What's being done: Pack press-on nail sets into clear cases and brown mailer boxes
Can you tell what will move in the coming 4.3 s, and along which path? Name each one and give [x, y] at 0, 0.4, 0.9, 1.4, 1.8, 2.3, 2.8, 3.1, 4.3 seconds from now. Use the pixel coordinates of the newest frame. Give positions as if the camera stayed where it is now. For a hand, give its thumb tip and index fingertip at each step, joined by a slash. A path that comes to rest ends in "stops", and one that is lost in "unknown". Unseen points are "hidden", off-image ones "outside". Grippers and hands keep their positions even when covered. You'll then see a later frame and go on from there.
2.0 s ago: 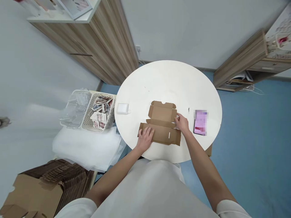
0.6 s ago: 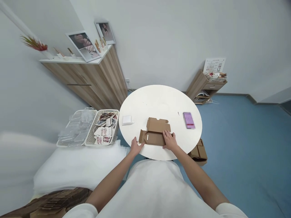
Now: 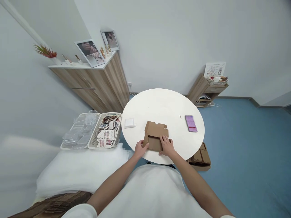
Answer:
brown cardboard mailer box: [156, 137] [155, 137] [155, 137] [159, 132] [160, 132] [161, 135] [161, 138] [162, 138] [167, 128]
left hand: [147, 144]/[144, 141] [146, 143]/[145, 142] [144, 146]/[144, 145] [154, 145]/[148, 131] [154, 146]/[152, 129] [156, 151]/[153, 132] [157, 156]/[154, 135] [158, 155]/[154, 135] [163, 141]/[159, 133]
right hand: [159, 155]/[160, 137] [160, 155]/[160, 136] [161, 155]/[160, 135] [165, 147]/[164, 130] [167, 143]/[171, 130] [172, 140]/[172, 138] [172, 146]/[172, 145] [171, 145]/[171, 144] [177, 140]/[176, 136]

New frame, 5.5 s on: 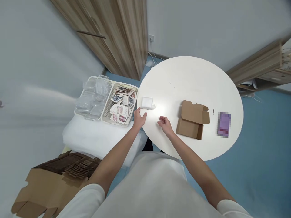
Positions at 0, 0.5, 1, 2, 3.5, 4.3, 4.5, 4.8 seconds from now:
brown cardboard mailer box: [192, 121] [192, 121] [192, 121] [192, 121] [187, 132] [183, 132] stops
white foam-wrapped packet: [147, 103] [147, 103] [174, 118] [190, 129] [186, 136] hidden hidden hidden
left hand: [146, 113]/[141, 108] [144, 107]/[143, 103] [169, 124]/[168, 117] [187, 134]/[185, 128] [175, 121]/[178, 120] [175, 134]/[175, 127] [174, 134]/[174, 128] [174, 137]/[173, 129]
right hand: [159, 122]/[160, 118] [151, 106]/[153, 105] [179, 124]/[180, 121] [196, 135]/[195, 130] [216, 137]/[202, 129] [196, 141]/[194, 134] [194, 142]/[193, 135] [191, 144]/[193, 137]

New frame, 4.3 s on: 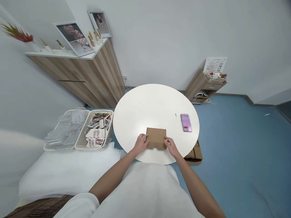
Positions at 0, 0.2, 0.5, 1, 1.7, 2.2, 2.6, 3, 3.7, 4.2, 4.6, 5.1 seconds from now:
brown cardboard mailer box: [156, 138] [156, 138] [156, 138] [155, 139] [154, 139] [154, 140] [157, 140] [159, 141] [166, 139] [211, 150] [220, 146] [208, 136]
left hand: [148, 141]/[148, 136] [148, 141]/[148, 136] [148, 144]/[147, 137] [145, 137]/[146, 134] [145, 138]/[146, 132] [143, 139]/[144, 136] [146, 145]/[147, 138] [153, 146]/[150, 139] [160, 139]/[157, 135] [206, 150]/[198, 141] [215, 149]/[207, 138] [191, 148]/[188, 144]
right hand: [166, 141]/[165, 137] [165, 143]/[165, 138] [163, 146]/[165, 140] [167, 139]/[166, 135] [166, 140]/[165, 136] [165, 143]/[165, 138] [167, 146]/[168, 141] [167, 145]/[171, 141] [173, 142]/[173, 137] [217, 158]/[218, 155] [224, 157]/[228, 157] [208, 159]/[207, 155]

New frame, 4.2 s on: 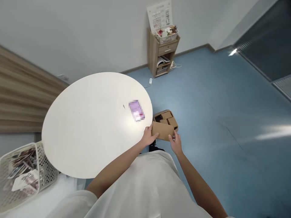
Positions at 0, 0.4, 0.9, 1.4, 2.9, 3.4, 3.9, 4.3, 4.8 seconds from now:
brown cardboard mailer box: [163, 131] [173, 121] [161, 116] hidden hidden hidden hidden hidden hidden
card of press-on nails: hidden hidden hidden hidden [26, 183] [29, 181] [25, 184] [17, 181] [63, 170]
left hand: [158, 134]/[153, 125] [169, 126]/[163, 116] [141, 141]/[141, 135] [93, 163]/[95, 156] [26, 188]/[34, 182] [32, 182]/[40, 178] [30, 184]/[31, 180] [24, 183]/[20, 180] [60, 170]/[63, 164]
right hand: [170, 136]/[174, 129] [178, 130]/[184, 125] [163, 140]/[164, 134] [108, 154]/[110, 149] [29, 186]/[30, 181] [34, 178]/[30, 177] [30, 179]/[29, 177] [25, 180]/[29, 173] [70, 168]/[78, 162]

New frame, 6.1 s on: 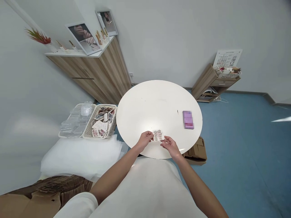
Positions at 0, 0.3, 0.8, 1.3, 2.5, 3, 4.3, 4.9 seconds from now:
card of press-on nails: [158, 135] [159, 136] [156, 136] [149, 132] [127, 126] stops
left hand: [154, 136]/[154, 137] [156, 140]/[155, 141] [151, 141]/[151, 135] [146, 139]/[145, 132] [125, 130]/[124, 125] [124, 132]/[123, 127] [84, 161]/[83, 155] [68, 136]/[68, 134]
right hand: [164, 142]/[164, 137] [164, 139]/[164, 140] [161, 136]/[160, 136] [154, 133]/[154, 132] [127, 131]/[132, 125] [128, 132]/[132, 126] [93, 156]/[96, 153] [78, 128]/[79, 124]

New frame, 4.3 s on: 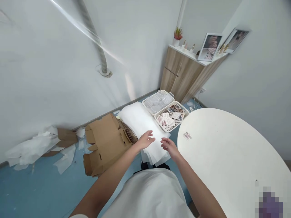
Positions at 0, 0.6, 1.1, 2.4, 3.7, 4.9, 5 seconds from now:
clear plastic case: hidden hidden [155, 102] [179, 156] [240, 199] [230, 195] [230, 193]
left hand: [155, 138]/[153, 131] [153, 109]/[151, 106] [153, 100]/[152, 96] [174, 157]/[172, 147] [237, 196]/[228, 187] [224, 201]/[230, 184] [225, 201]/[229, 182]
right hand: [163, 141]/[162, 139] [160, 109]/[161, 106] [158, 103]/[157, 100] [186, 159]/[187, 152] [259, 212]/[248, 194] [233, 208]/[238, 197] [234, 207]/[238, 196]

